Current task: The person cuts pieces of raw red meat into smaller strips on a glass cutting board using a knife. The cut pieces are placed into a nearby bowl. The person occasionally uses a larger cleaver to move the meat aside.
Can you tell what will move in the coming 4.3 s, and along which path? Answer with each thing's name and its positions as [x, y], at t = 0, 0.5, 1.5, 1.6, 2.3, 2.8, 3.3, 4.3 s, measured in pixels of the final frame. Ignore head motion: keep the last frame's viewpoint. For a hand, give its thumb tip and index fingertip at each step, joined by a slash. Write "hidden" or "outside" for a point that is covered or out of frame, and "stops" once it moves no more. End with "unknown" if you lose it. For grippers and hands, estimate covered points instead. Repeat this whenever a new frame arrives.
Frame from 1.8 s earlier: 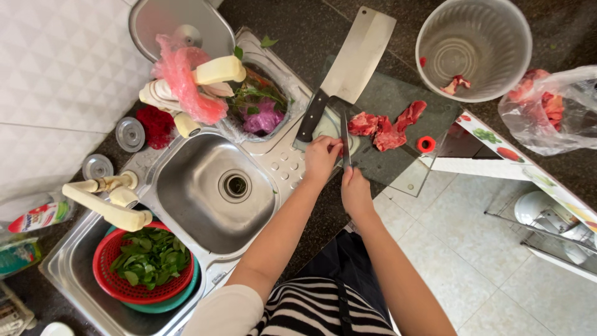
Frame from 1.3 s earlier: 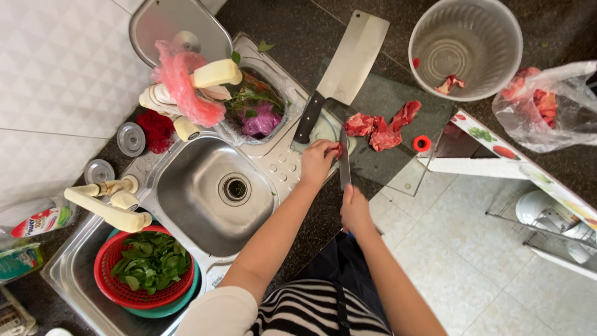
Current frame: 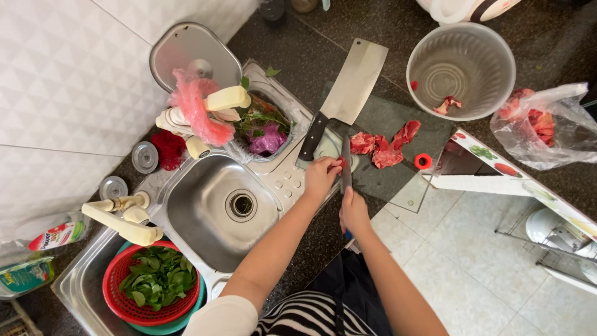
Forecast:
blue-handled kitchen knife: [347, 181] [344, 174] [347, 176] [346, 172] [350, 179] [357, 184] [406, 192] [458, 189]
small strip of raw red meat: [340, 163] [339, 163] [341, 166] [341, 165] [345, 163] [334, 153] [338, 143] [460, 81]
marbled chunk of raw red meat: [363, 143] [363, 143] [363, 143] [363, 143] [363, 143] [363, 143] [363, 143] [376, 148]
left hand: [340, 168]/[337, 164] [339, 168]/[336, 165] [338, 168]/[335, 166] [337, 168]/[334, 166] [337, 169]/[334, 168] [332, 163]/[329, 148] [347, 152]/[347, 147] [377, 160]/[383, 138]
right hand: [348, 189]/[342, 205] [345, 186]/[342, 207] [345, 186]/[346, 202] [344, 184]/[347, 198] [348, 189]/[357, 201] [356, 196]/[368, 202] [409, 211]/[410, 216] [462, 207]/[450, 213]

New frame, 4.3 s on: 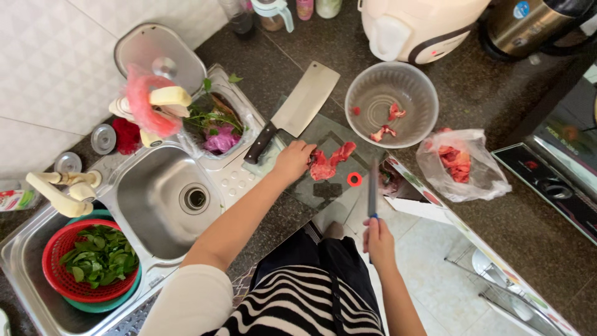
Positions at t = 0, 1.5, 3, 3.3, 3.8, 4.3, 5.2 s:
blue-handled kitchen knife: [373, 202] [310, 193] [289, 194] [289, 191] [293, 190] [295, 179] [297, 182]
marbled chunk of raw red meat: [313, 157] [287, 165] [287, 163] [290, 162] [292, 163] [292, 162] [298, 169]
left hand: [307, 167]/[314, 146] [285, 167]/[280, 155] [278, 162]/[275, 151] [284, 157]/[282, 151] [284, 157]/[281, 153] [282, 155]/[281, 152] [286, 165]/[286, 159]
right hand: [373, 218]/[365, 224] [311, 209]/[307, 213] [286, 209]/[291, 212] [284, 206]/[291, 211] [289, 201]/[298, 208] [293, 190]/[302, 199] [293, 191]/[299, 198]

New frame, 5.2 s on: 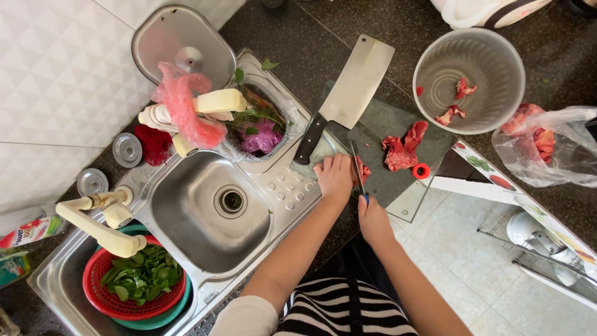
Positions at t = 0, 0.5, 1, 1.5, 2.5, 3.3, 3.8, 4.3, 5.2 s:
blue-handled kitchen knife: [362, 186] [363, 203] [364, 203] [361, 180] [366, 200] [363, 193] [363, 194] [362, 187] [364, 193]
left hand: [349, 169]/[348, 162] [350, 163]/[344, 160] [350, 166]/[348, 162] [349, 165]/[346, 161] [353, 169]/[351, 165] [357, 164]/[351, 163] [356, 169]/[353, 167] [355, 171]/[357, 161] [356, 172]/[360, 162]
right hand: [361, 197]/[365, 202] [363, 216]/[367, 220] [362, 213]/[365, 220] [359, 194]/[366, 197] [363, 217]/[371, 191] [356, 214]/[366, 189] [359, 209]/[368, 185] [359, 201]/[369, 178] [356, 205]/[371, 184]

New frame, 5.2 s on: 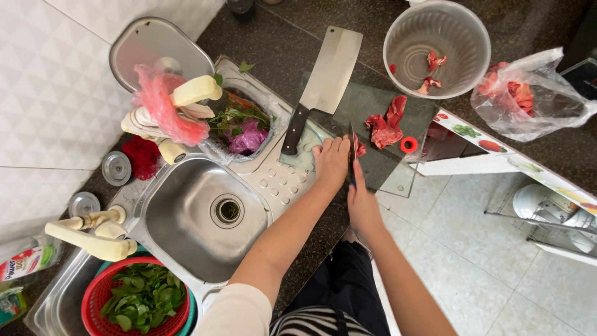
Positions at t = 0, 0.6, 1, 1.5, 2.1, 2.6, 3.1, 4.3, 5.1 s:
blue-handled kitchen knife: [354, 166] [354, 155] [354, 163] [354, 160] [355, 153] [357, 158] [356, 177] [385, 212] [376, 200]
left hand: [345, 151]/[347, 141] [346, 151]/[347, 138] [345, 152]/[347, 141] [346, 152]/[348, 144] [347, 151]/[348, 141] [348, 151]/[349, 146] [350, 152]/[352, 145] [356, 164]/[365, 149] [351, 146]/[349, 137]
right hand: [349, 181]/[359, 155] [351, 175]/[359, 149] [351, 183]/[360, 156] [350, 179]/[360, 152] [349, 173]/[362, 145] [350, 174]/[362, 144] [346, 193]/[362, 166] [381, 227]/[391, 202] [375, 221]/[382, 196]

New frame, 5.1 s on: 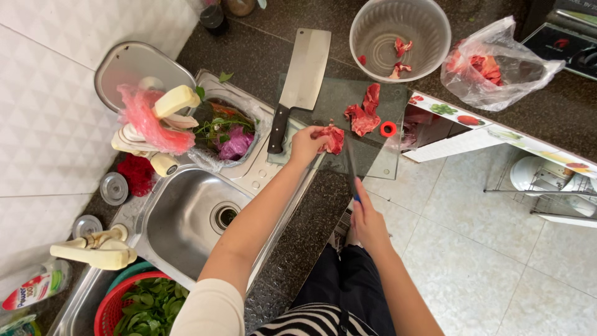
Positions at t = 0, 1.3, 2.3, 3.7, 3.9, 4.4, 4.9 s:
blue-handled kitchen knife: [354, 184] [337, 153] [332, 148] [333, 166] [331, 142] [333, 147] [334, 170]
left hand: [327, 138]/[326, 130] [325, 134]/[322, 132] [324, 133]/[321, 133] [324, 129]/[321, 130] stops
right hand: [355, 205]/[359, 180] [337, 165]/[338, 137] [329, 165]/[336, 136] [330, 178]/[337, 147] [331, 158]/[336, 128] [331, 163]/[337, 130] [331, 180]/[339, 146]

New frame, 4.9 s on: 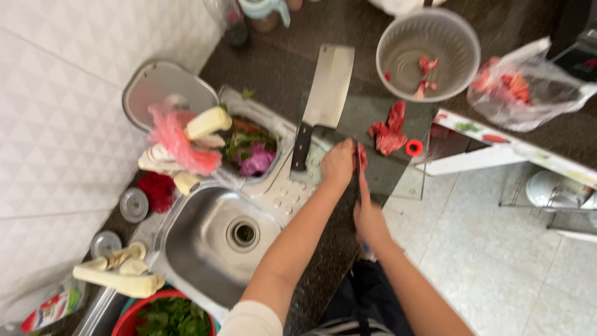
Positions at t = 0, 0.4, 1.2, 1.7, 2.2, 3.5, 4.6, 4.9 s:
blue-handled kitchen knife: [361, 192] [358, 178] [358, 161] [359, 166] [362, 173] [352, 185] [354, 173] [400, 190]
small fatty sliver of raw meat: hidden hidden hidden hidden hidden [338, 164] [339, 170] [351, 151]
left hand: [350, 146]/[349, 148] [349, 145]/[348, 146] [351, 146]/[349, 145] [352, 153]/[350, 153] [351, 158]/[347, 157] [339, 167]/[338, 163] [340, 172]/[341, 169] [356, 155]/[356, 144]
right hand: [358, 202]/[366, 168] [358, 194]/[365, 161] [359, 181]/[365, 148] [356, 185]/[364, 151] [360, 187]/[367, 153] [348, 195]/[351, 168] [354, 182]/[354, 154] [397, 203]/[407, 176]

